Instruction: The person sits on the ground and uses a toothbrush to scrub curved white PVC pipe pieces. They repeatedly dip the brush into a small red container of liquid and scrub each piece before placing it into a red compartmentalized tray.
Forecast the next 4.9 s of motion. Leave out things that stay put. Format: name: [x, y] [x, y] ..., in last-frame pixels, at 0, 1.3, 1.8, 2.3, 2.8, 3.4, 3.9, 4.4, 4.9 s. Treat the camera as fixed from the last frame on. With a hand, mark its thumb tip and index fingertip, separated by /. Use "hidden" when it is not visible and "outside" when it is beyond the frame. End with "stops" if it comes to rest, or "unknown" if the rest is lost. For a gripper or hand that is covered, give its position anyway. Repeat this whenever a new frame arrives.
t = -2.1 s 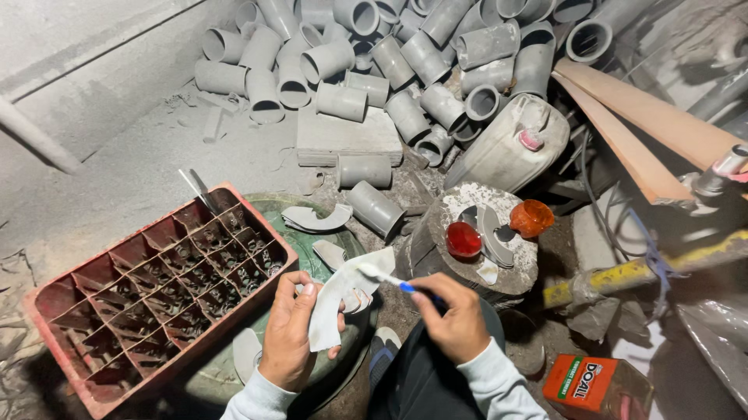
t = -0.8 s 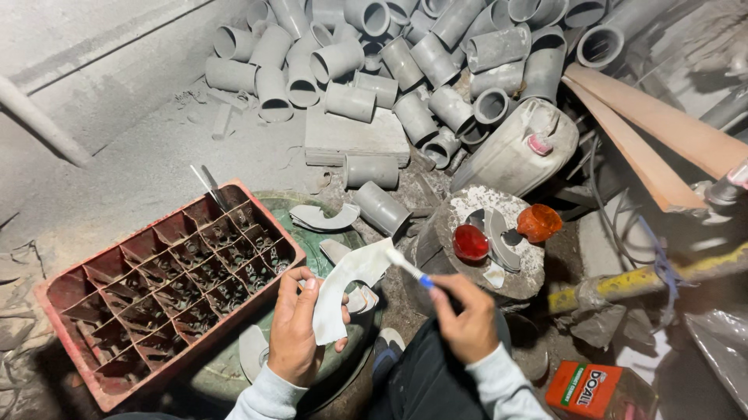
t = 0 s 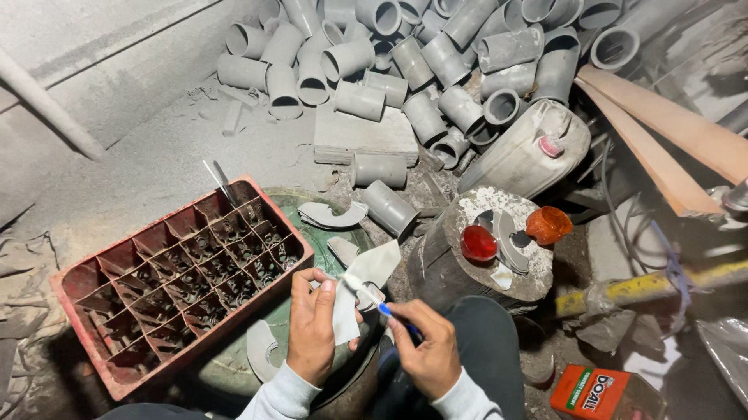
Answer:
blue and white toothbrush: [381, 307] [399, 287] [438, 282] [433, 276] [444, 301] [491, 249] [513, 275] [515, 285] [422, 312]
curved white PVC piece: [351, 286] [349, 285] [344, 261] [351, 274] [416, 354] [375, 316] [374, 311] stops
left hand: [326, 283]/[326, 279] [323, 282]/[327, 279] [314, 280]/[317, 264] [326, 277]/[312, 244] [367, 371]/[391, 329] [340, 353]/[352, 311] [340, 350]/[352, 306] stops
right hand: [393, 323]/[389, 311] [410, 299]/[406, 287] [418, 298]/[420, 293] [398, 299]/[402, 309] [442, 331]/[450, 333] [507, 264]/[504, 251] [525, 287]/[525, 278] [525, 297]/[524, 287] [444, 317]/[438, 305]

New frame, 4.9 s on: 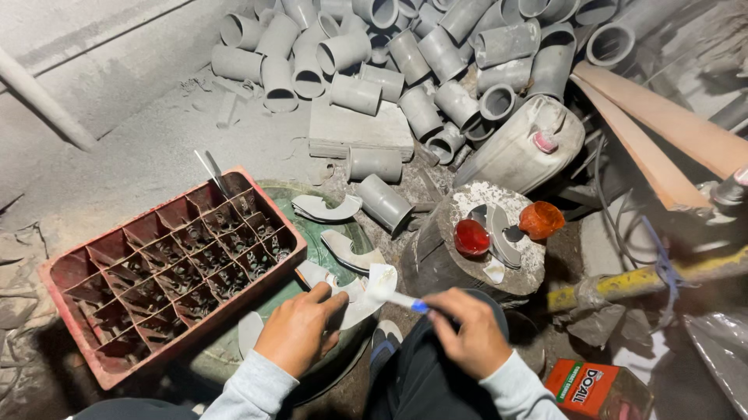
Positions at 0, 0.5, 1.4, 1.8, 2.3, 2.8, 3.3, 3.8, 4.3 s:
blue and white toothbrush: [415, 304] [439, 286] [422, 289] [435, 277] [429, 303] [435, 282] [432, 284] [454, 233] [409, 198]
curved white PVC piece: [368, 301] [371, 299] [383, 306] [381, 302] [377, 298] [380, 301] [369, 299] [363, 295] [245, 165]
left hand: [331, 336]/[345, 294] [334, 337]/[347, 291] [338, 335]/[352, 303] [334, 332]/[350, 303] [340, 335]/[350, 297] [338, 342]/[353, 298] [335, 335]/[343, 298] [337, 350]/[351, 315] [201, 180]/[224, 159]
right hand: [437, 309]/[431, 298] [453, 295]/[448, 282] [449, 293]/[442, 278] [455, 288]/[448, 276] [447, 309]/[439, 297] [449, 297]/[441, 282] [450, 294]/[443, 281] [467, 242]/[465, 231] [420, 208]/[416, 202]

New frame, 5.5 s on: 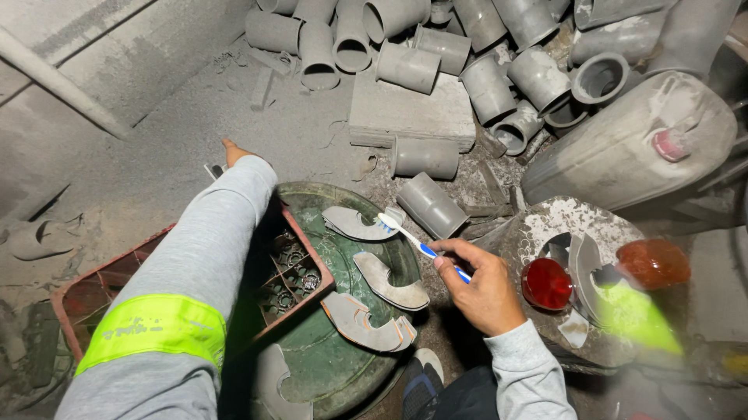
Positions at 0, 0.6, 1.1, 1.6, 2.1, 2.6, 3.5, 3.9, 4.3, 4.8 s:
blue and white toothbrush: [423, 249] [415, 250] [413, 251] [412, 250] [425, 243] [438, 254] [581, 303] [559, 294] [572, 311] [583, 356]
curved white PVC piece: [271, 383] [271, 383] [271, 383] [271, 383] [271, 383] [276, 391] outside outside [352, 419] [354, 412]
left hand: [265, 184]/[260, 172] [262, 180]/[258, 167] [265, 185]/[262, 164] [288, 195]/[293, 162] [293, 329]/[306, 303] [277, 402]/[287, 387] [327, 393]/[368, 387] [339, 388]/[376, 386] [331, 379]/[370, 374] [330, 379]/[366, 376]
right hand: [437, 261]/[432, 249] [431, 263]/[425, 249] [428, 264]/[423, 250] [428, 263]/[423, 249] [441, 264]/[435, 250] [455, 276]/[450, 261] [589, 320]/[593, 306] [571, 311]/[573, 299] [592, 327]/[592, 316] [598, 373]/[607, 353]

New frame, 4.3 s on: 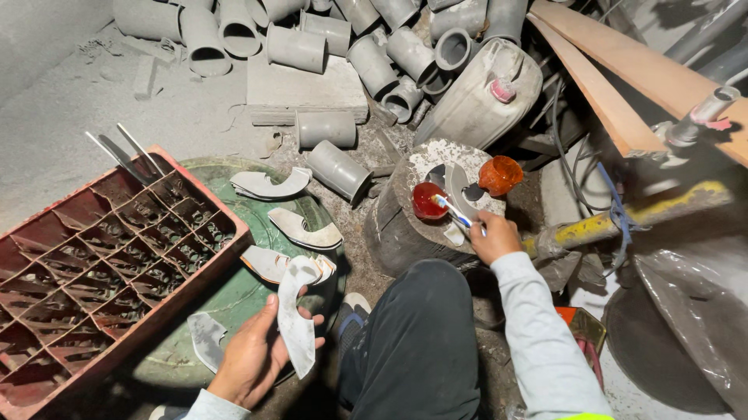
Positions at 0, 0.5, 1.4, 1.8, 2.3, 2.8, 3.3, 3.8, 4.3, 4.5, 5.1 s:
blue and white toothbrush: [459, 217] [474, 253] [359, 288] [371, 268] [354, 280] [351, 272] [345, 276] [373, 250] [399, 226] [349, 273] [353, 260]
curved white PVC piece: [292, 314] [292, 304] [305, 299] [297, 295] [298, 295] [303, 290] [295, 280] [280, 279] [291, 281] stops
left hand: [268, 297]/[304, 291] [267, 294]/[300, 290] [288, 301]/[318, 281] [284, 309]/[314, 279] [286, 309]/[310, 293] [290, 308]/[310, 287] [280, 299]/[302, 278] [268, 301]/[286, 279] [274, 297]/[298, 280] stops
right hand: [474, 224]/[474, 218] [485, 261]/[490, 246] [384, 291]/[375, 275] [383, 285]/[372, 271] [376, 288]/[365, 274] [378, 277]/[369, 262] [373, 281]/[365, 265] [388, 261]/[382, 246] [409, 238]/[402, 222] [375, 282]/[363, 268] [375, 264]/[366, 250]

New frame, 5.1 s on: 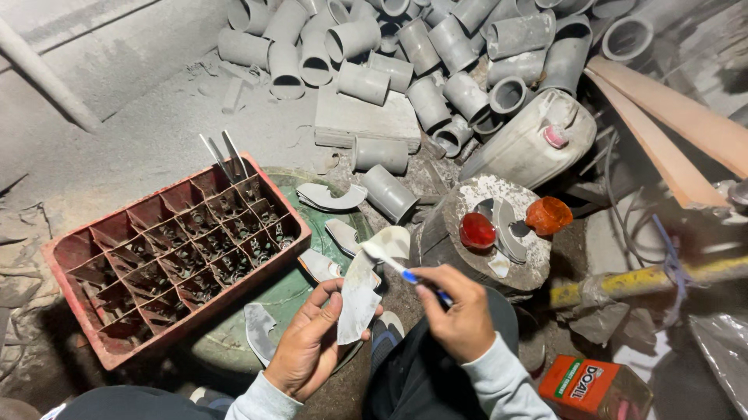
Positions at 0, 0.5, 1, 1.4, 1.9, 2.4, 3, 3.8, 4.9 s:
blue and white toothbrush: [406, 274] [429, 282] [446, 252] [421, 270] [425, 272] [410, 280] [392, 307] [442, 274] [448, 275]
curved white PVC piece: [359, 279] [344, 268] [377, 287] [387, 327] [360, 296] [360, 301] stops
left hand: [334, 296]/[353, 284] [341, 303]/[346, 259] [343, 324]/[319, 247] [352, 346]/[368, 318] [335, 333]/[338, 302] [336, 335]/[345, 305] [334, 334]/[341, 303] [343, 342]/[344, 312] [337, 340]/[343, 305]
right hand: [426, 280]/[419, 266] [409, 306]/[405, 296] [436, 280]/[440, 281] [426, 292]/[426, 292] [442, 302]/[428, 279] [435, 307]/[417, 284] [431, 310]/[415, 289] [452, 301]/[441, 279] [459, 291]/[451, 272]

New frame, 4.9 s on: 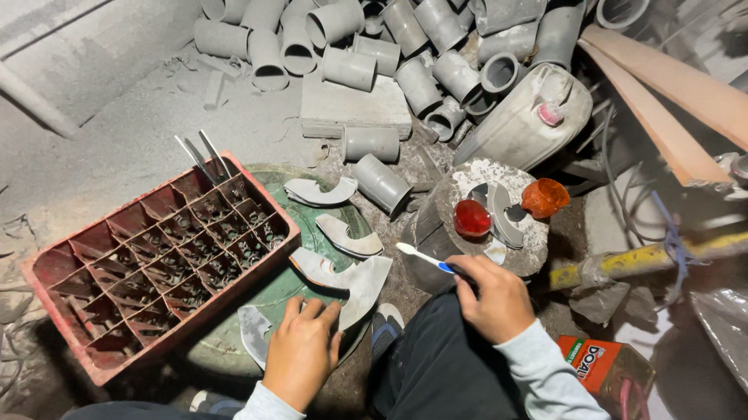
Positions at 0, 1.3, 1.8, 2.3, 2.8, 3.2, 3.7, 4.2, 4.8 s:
blue and white toothbrush: [442, 265] [418, 180] [402, 201] [334, 186] [246, 107] [211, 127] [207, 141] [206, 160] [508, 173]
curved white PVC piece: [360, 296] [271, 241] [327, 260] [318, 250] [248, 170] [227, 172] [229, 177] [219, 169] [236, 177]
left hand: [333, 336]/[338, 301] [292, 285]/[302, 264] [331, 307]/[324, 277] [326, 302]/[319, 273] [253, 265]/[168, 233] [295, 300]/[277, 286] [304, 309]/[286, 282] [316, 330]/[301, 291] [321, 332]/[312, 300]
right hand: [454, 280]/[445, 262] [424, 205]/[422, 190] [378, 223]/[370, 202] [315, 232]/[305, 214] [240, 154]/[237, 137] [218, 160]/[213, 149] [219, 168]/[217, 161] [221, 189]/[211, 161] [492, 180]/[492, 176]

